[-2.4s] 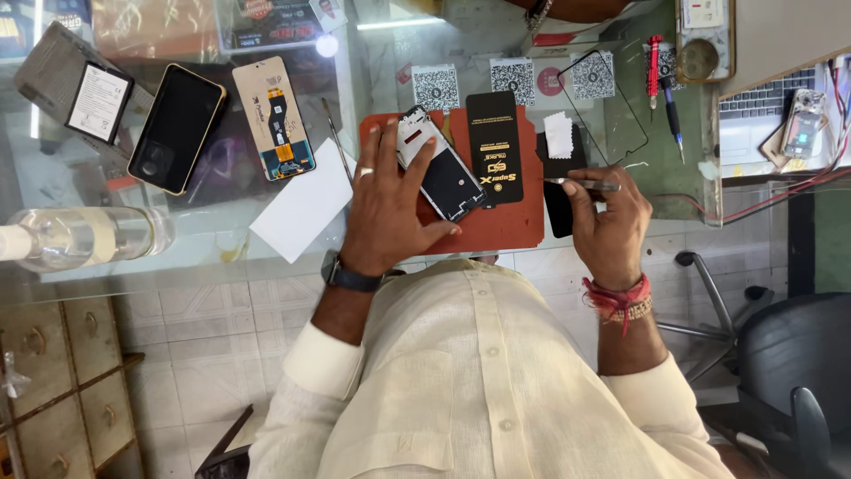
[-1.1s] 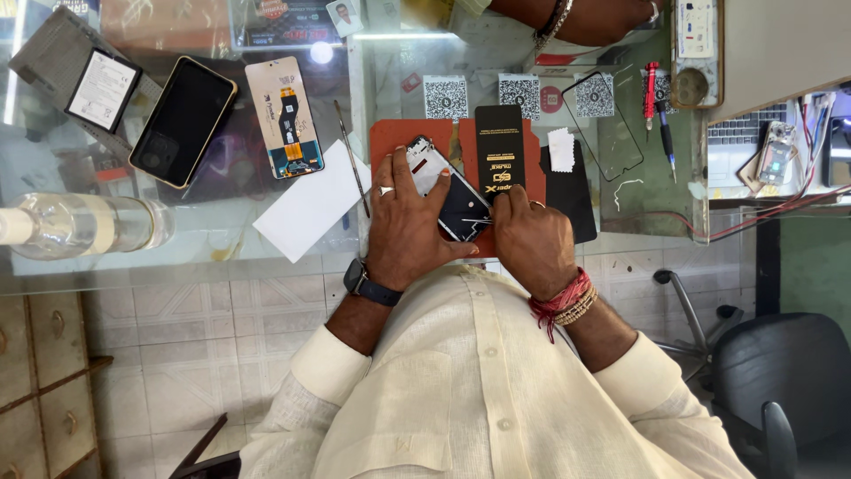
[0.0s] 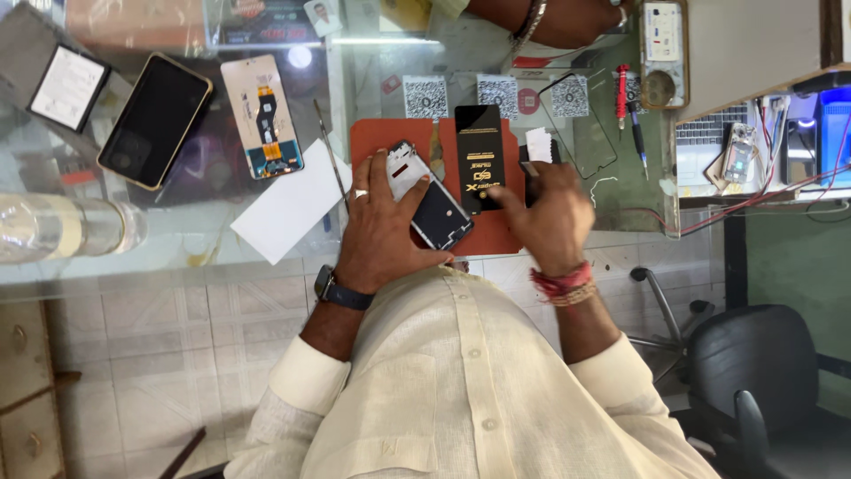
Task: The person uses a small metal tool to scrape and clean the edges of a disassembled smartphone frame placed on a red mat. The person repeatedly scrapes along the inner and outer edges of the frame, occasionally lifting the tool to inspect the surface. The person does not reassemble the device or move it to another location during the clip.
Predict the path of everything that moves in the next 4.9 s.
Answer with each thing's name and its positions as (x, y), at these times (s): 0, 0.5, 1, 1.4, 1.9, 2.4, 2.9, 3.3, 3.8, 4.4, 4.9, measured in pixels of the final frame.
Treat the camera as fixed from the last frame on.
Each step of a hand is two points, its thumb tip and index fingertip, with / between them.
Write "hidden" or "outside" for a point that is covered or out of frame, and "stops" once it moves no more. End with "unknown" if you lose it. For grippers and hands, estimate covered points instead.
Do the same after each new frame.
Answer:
small metal scraping tool: (492, 190) (477, 153) (534, 196) (579, 230) (634, 272) (616, 225) (562, 222) (530, 239) (531, 245) (519, 248) (516, 246)
black screen protector pack with gold lettering: (480, 157) (476, 138) (467, 155) (596, 163) (581, 239) (558, 218) (564, 211) stops
disassembled smartphone frame: (429, 197) (424, 213) (421, 212) (421, 211) (421, 211) (429, 202) (434, 189) (439, 192) (451, 181) stops
left hand: (448, 261)/(426, 179) (439, 273)/(424, 194) (434, 270)/(422, 193) (438, 271)/(422, 193) (438, 267)/(420, 190) (446, 262)/(425, 183) (455, 258)/(434, 166) (457, 254)/(440, 177) (469, 251)/(453, 169) stops
right hand: (490, 189)/(530, 168) (455, 158)/(501, 126) (455, 123)/(499, 93) (652, 160)/(658, 153) (609, 265)/(619, 262) (582, 222)/(605, 214) (550, 218)/(534, 224) (509, 226)/(517, 222) (509, 229)/(513, 223) (504, 226)/(512, 229) (498, 223)/(506, 228)

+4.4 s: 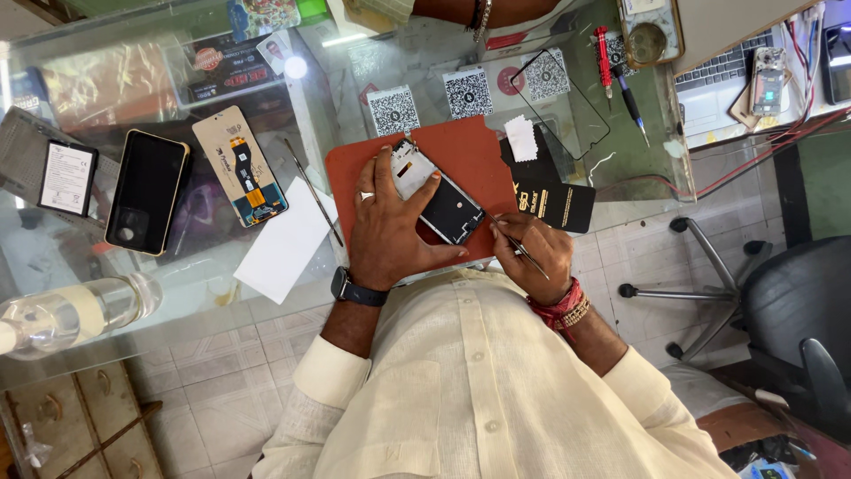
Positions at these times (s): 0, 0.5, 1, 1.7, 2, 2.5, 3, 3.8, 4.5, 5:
small metal scraping tool: (517, 246) (515, 244) (521, 245) (516, 242) (515, 241) (515, 240) (524, 242) (525, 221) (526, 218) (529, 237)
right hand: (499, 226)/(507, 229) (493, 223)/(501, 227) (497, 226)/(505, 228) (494, 222)/(500, 224) (493, 221)/(497, 223) (494, 220)/(495, 222) (499, 222)/(499, 227) (495, 211)/(497, 209) (497, 210)/(497, 205) (497, 221)/(506, 221)

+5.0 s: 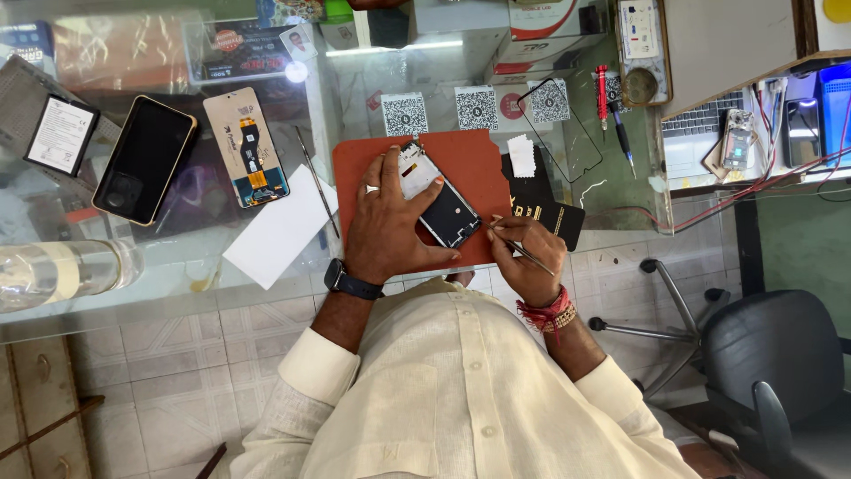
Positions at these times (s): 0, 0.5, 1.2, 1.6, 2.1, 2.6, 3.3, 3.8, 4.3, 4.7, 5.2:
small metal scraping tool: (520, 249) (515, 254) (512, 258) (515, 259) (507, 249) (509, 259) (531, 232) (530, 236) (520, 248) (514, 239) (515, 253)

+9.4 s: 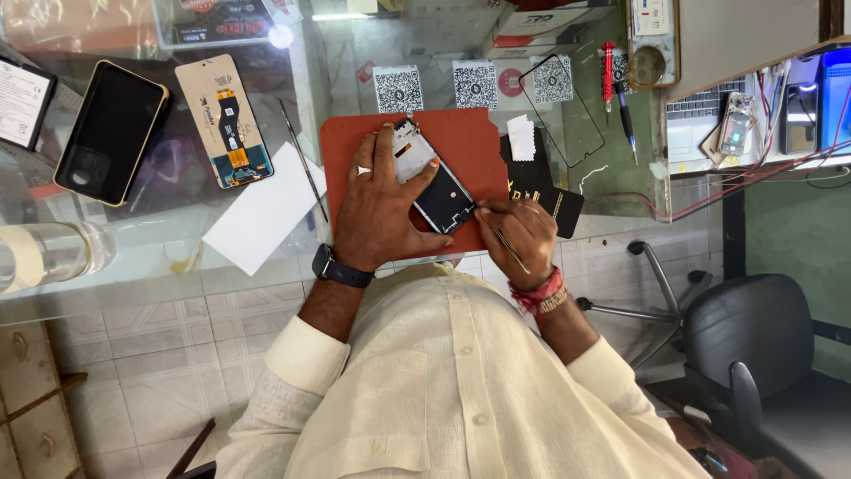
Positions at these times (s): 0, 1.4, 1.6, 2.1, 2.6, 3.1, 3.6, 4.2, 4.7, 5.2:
small metal scraping tool: (503, 239) (506, 243) (494, 225) (500, 231) (517, 233) (510, 225) (497, 214) (501, 233) (498, 230) (488, 217)
right hand: (479, 212)/(486, 215) (481, 209)/(487, 218) (470, 199)/(477, 205) (476, 205)/(484, 213) (485, 205)/(493, 211) (480, 202)/(486, 206) (469, 194)/(475, 199) (475, 202)/(480, 207) (471, 199)/(476, 204) (462, 188)/(467, 195)

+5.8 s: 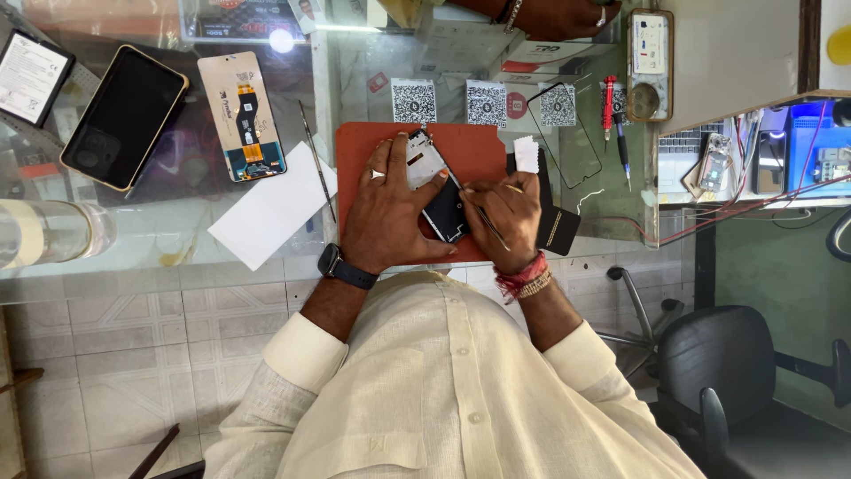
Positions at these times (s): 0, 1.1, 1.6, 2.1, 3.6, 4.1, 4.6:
small metal scraping tool: (487, 221) (501, 230) (469, 205) (469, 229) (517, 219) (518, 222) (516, 205)
left hand: (449, 248)/(443, 178) (450, 248)/(444, 176) (446, 250)/(443, 175) (431, 249)/(436, 176) (451, 252)/(441, 175) stops
right hand: (464, 193)/(468, 197) (476, 207)/(482, 212) (453, 189)/(460, 189) (466, 219)/(471, 217) (500, 215)/(501, 208) (488, 217)/(494, 212) (486, 201)/(487, 200)

